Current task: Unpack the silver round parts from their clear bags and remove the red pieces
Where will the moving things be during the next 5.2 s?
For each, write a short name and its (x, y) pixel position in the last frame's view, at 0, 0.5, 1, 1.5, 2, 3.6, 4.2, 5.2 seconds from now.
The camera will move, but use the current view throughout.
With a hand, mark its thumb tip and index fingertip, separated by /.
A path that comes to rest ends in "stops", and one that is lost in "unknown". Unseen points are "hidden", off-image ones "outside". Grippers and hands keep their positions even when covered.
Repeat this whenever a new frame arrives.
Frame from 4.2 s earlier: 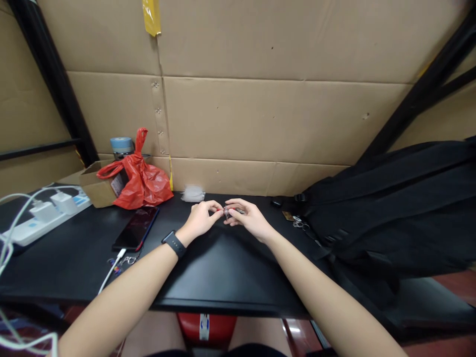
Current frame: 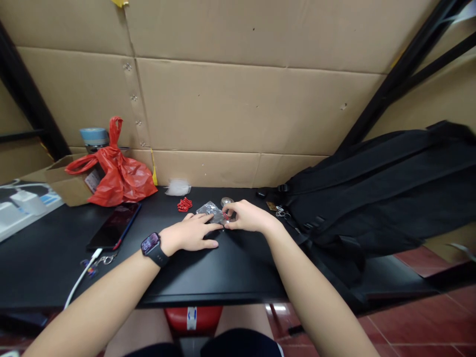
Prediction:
silver discs with red pieces: (227, 213) (220, 215) (215, 209) (212, 210) (211, 209) (210, 208) (209, 201) (235, 194)
small clear bag: (212, 213) (208, 214) (213, 218) (211, 218) (210, 209) (209, 209) (208, 201) (236, 193)
left hand: (217, 246)/(225, 229) (217, 247)/(225, 231) (216, 246)/(223, 232) (209, 236)/(211, 219) (203, 215)/(202, 218) (200, 209)/(202, 198) (201, 204)/(199, 191) (189, 197)/(191, 190)
right hand: (228, 227)/(223, 218) (225, 223)/(215, 211) (212, 213)/(211, 204) (219, 221)/(219, 216) (221, 217)/(221, 217) unknown

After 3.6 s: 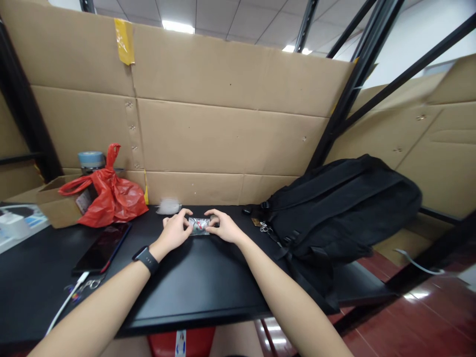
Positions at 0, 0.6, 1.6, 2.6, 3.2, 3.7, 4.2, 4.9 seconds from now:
silver discs with red pieces: (199, 225) (199, 219) (223, 212) (218, 208) stops
small clear bag: (199, 226) (198, 219) (224, 212) (216, 207) stops
silver round disc: hidden hidden (216, 219) (215, 219) (213, 217) (212, 216) (211, 216) (198, 218)
small red piece: hidden hidden hidden hidden hidden hidden (184, 217) (195, 218)
left hand: (191, 227)/(193, 216) (192, 222)/(190, 210) (181, 215)/(183, 209) (173, 229)/(175, 226) (178, 225)/(177, 228) (176, 223)/(174, 227) (180, 218)/(181, 220) (195, 219)/(195, 221)

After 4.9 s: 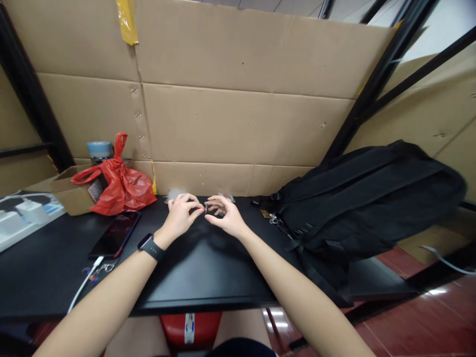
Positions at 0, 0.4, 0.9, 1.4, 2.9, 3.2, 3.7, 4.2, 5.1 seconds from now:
silver round disc: (206, 208) (205, 209) (205, 208) (209, 213) (216, 230) stops
silver round disc: hidden hidden hidden hidden (222, 211) (222, 211) (218, 206) (208, 208) (207, 207)
small red piece: (203, 208) (204, 209) (205, 210) (206, 211) (220, 228) stops
small red piece: hidden hidden hidden hidden hidden (198, 220) (201, 213) (205, 210) (205, 208)
left hand: (203, 209)/(203, 211) (202, 210)/(203, 212) (203, 209)/(202, 210) (204, 211)/(204, 212) (193, 216)/(193, 219) (197, 221)/(198, 224) (203, 215)/(204, 214) (203, 211)/(202, 201) (208, 211)/(200, 200)
right hand: (207, 218)/(208, 202) (205, 219)/(206, 206) (207, 209)/(206, 212) (206, 211)/(205, 214) (222, 214)/(221, 207) (223, 213)/(223, 208) (216, 213)/(217, 205) (209, 218)/(210, 203) (206, 219)/(208, 204)

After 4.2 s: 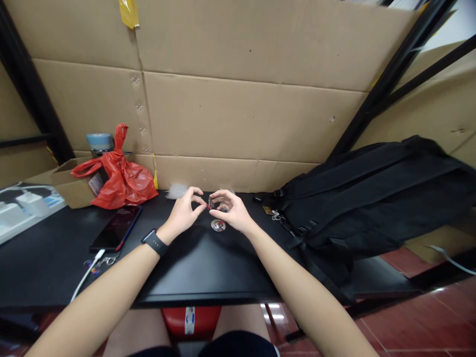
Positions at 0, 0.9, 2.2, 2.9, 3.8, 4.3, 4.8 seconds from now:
silver round disc: (210, 203) (210, 203) (208, 202) (207, 202) (210, 200) (208, 204) (202, 208)
left hand: (205, 206)/(204, 196) (210, 206)/(202, 195) (208, 204)/(202, 199) (205, 205)/(206, 198) (207, 201)/(208, 195) (209, 212)/(213, 203) (207, 209)/(208, 210)
right hand: (211, 213)/(213, 198) (208, 214)/(210, 199) (208, 212)/(213, 199) (206, 211)/(207, 202) (213, 201)/(213, 206) (214, 202)/(212, 206) (211, 206)/(211, 208)

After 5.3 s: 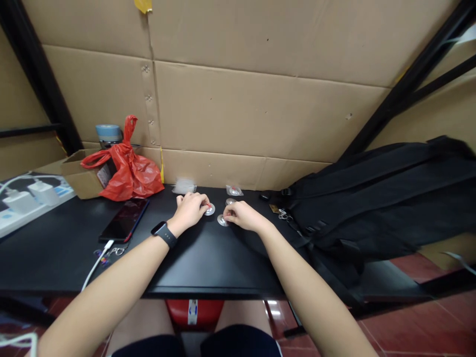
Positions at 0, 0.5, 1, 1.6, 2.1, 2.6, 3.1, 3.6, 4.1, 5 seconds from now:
silver round disc: (223, 220) (219, 205) (218, 207) (225, 200) (226, 198) (225, 200) (224, 201) (241, 186) (241, 189) (235, 201)
silver round disc: (210, 209) (212, 205) (214, 206) (223, 200) (224, 198) (222, 200) (222, 201) (239, 186) (239, 188) (233, 201)
small red piece: (208, 206) (209, 203) (214, 202) (219, 201) (220, 199) (219, 202) (218, 202) (235, 187) (236, 188) (230, 200)
small clear bag: hidden hidden hidden hidden hidden hidden hidden (204, 181) (227, 221) (222, 209)
left hand: (208, 206)/(209, 208) (211, 204)/(212, 206) (215, 205)/(215, 206) (183, 199)/(185, 197) (179, 195)/(183, 193) (180, 197)/(185, 196) (180, 199)/(184, 197) (203, 192)/(205, 188) (219, 227)/(218, 230) (222, 233)/(229, 220)
right hand: (226, 219)/(226, 221) (220, 206)/(221, 208) (218, 208)/(215, 199) (221, 207)/(222, 197) (223, 205)/(223, 195) (222, 207)/(221, 197) (222, 208)/(221, 198) (236, 192)/(238, 182) (237, 195)/(238, 185) (233, 208)/(237, 197)

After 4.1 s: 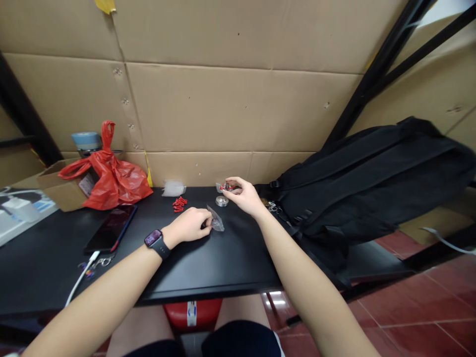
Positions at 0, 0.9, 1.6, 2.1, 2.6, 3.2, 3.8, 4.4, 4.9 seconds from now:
silver round disc: (227, 186) (221, 200) (222, 209) (221, 212) (213, 206) (213, 205) hidden hidden (207, 206)
silver round disc: (225, 186) (220, 200) (221, 209) (219, 212) (211, 206) (212, 205) hidden hidden (206, 206)
small red piece: (222, 186) (216, 199) (219, 210) (218, 211) hidden hidden hidden hidden hidden
small clear bag: (216, 220) (210, 209) (207, 208) (208, 208) (206, 208) (205, 205) (204, 204) (208, 211) (206, 206)
left hand: (208, 227)/(208, 230) (212, 233)/(218, 219) (212, 230)/(217, 221) (212, 231)/(218, 223) (211, 234)/(218, 226) (209, 232)/(213, 210) (209, 230)/(209, 204) (201, 221)/(210, 202) (201, 208)/(199, 213)
right hand: (224, 193)/(225, 183) (220, 207)/(223, 195) (223, 218)/(225, 212) (221, 221)/(224, 212) (212, 214)/(209, 203) (212, 213)/(208, 204) (209, 210)/(205, 209) (213, 206)/(208, 207) (215, 208)/(215, 211)

